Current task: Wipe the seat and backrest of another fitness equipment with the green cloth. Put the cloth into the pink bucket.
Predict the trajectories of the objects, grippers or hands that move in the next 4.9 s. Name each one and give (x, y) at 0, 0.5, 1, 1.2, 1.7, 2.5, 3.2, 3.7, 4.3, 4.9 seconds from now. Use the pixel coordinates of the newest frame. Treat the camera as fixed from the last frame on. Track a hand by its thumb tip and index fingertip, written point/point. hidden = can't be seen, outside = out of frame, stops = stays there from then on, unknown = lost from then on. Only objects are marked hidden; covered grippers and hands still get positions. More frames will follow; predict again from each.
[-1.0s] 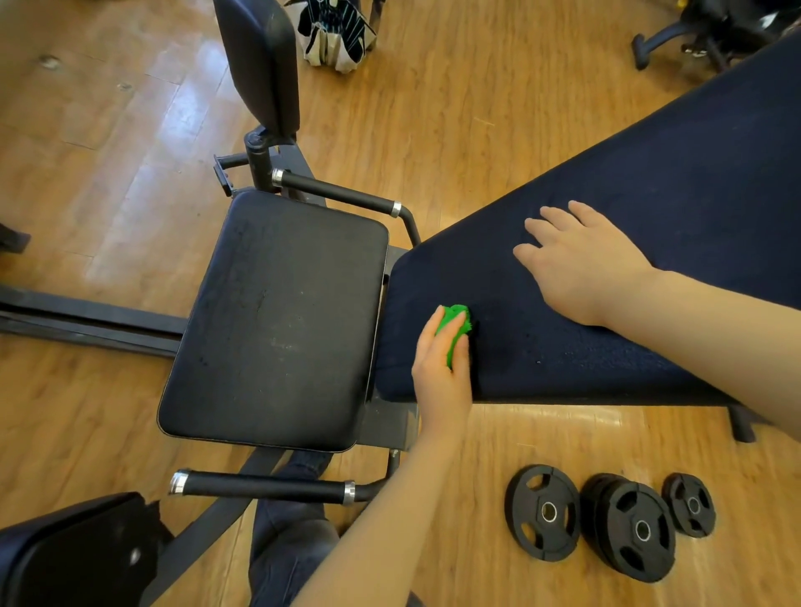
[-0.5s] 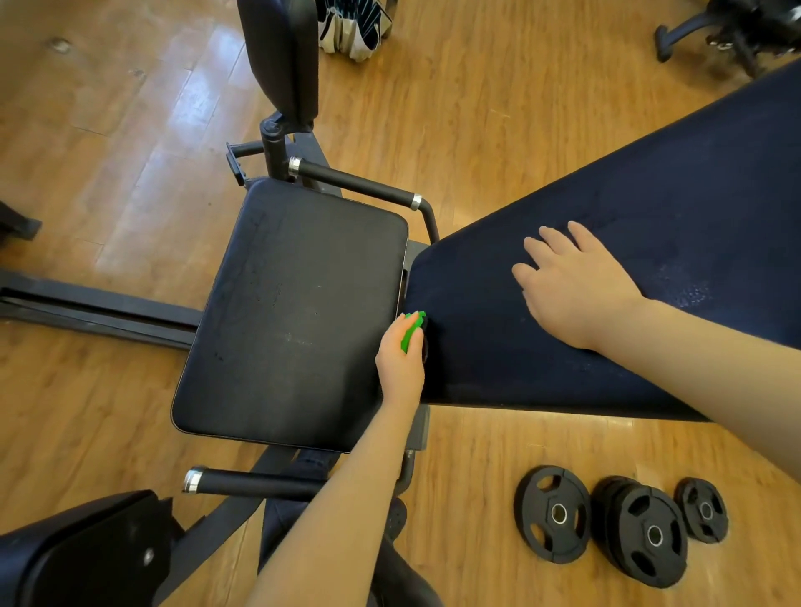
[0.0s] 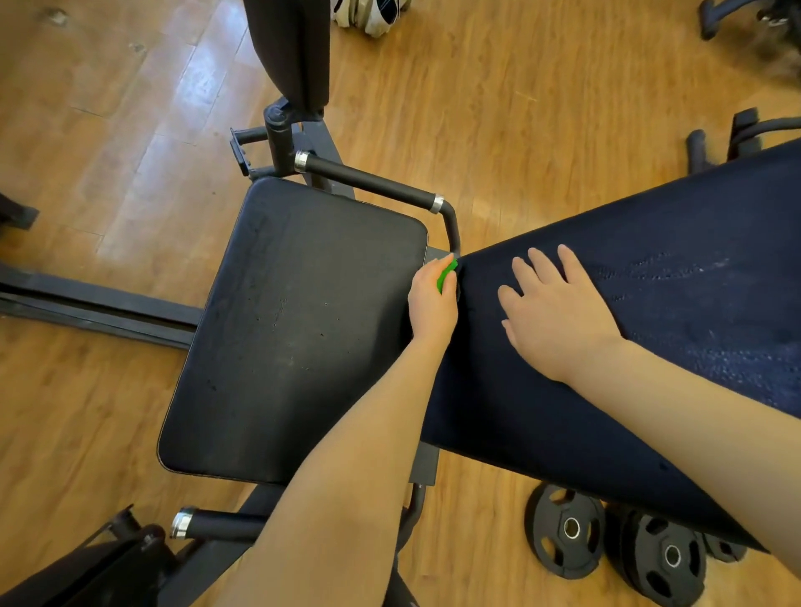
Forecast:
green cloth: (447, 273) (441, 366) (436, 272) (432, 292) (418, 387) outside hidden hidden hidden hidden
left hand: (449, 273)/(448, 255) (447, 377)/(451, 350) (439, 272)/(440, 257) (437, 297)/(436, 278) (422, 392)/(421, 368) outside unknown
right hand: (503, 311)/(502, 279) (484, 309)/(483, 275) (482, 309)/(480, 274) (483, 309)/(481, 274) (487, 314)/(485, 293) (199, 484)/(175, 471) unknown

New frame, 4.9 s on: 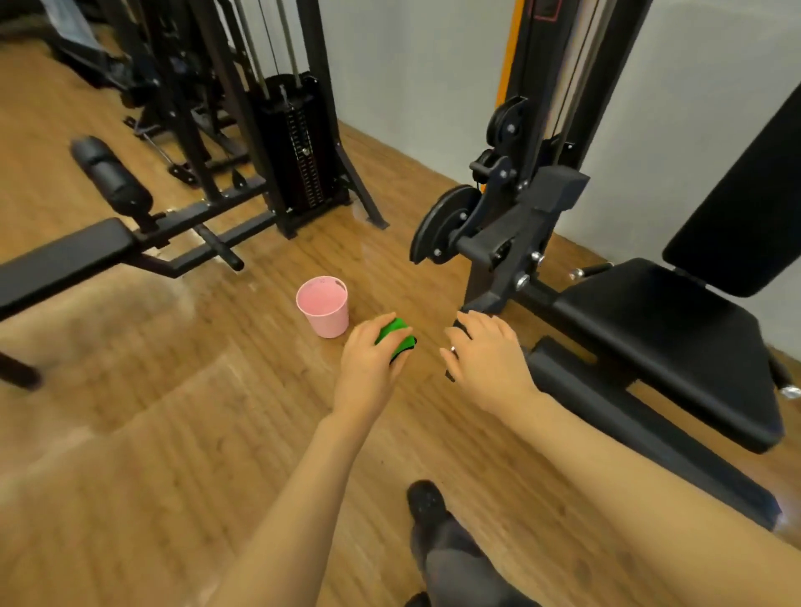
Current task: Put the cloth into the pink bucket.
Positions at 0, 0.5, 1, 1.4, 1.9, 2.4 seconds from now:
green cloth: (397, 337) (283, 222) (281, 169) (279, 158) (275, 188) (289, 258)
left hand: (405, 355)/(404, 332) (291, 234)/(289, 221) (283, 177)/(285, 168) (276, 165)/(282, 156) (273, 195)/(279, 188) (288, 262)/(294, 257)
right hand: (445, 350)/(451, 334) (328, 243)/(334, 233) (307, 201)/(315, 193) (285, 192)/(297, 183) (276, 219)/(290, 210) (292, 272)/(305, 269)

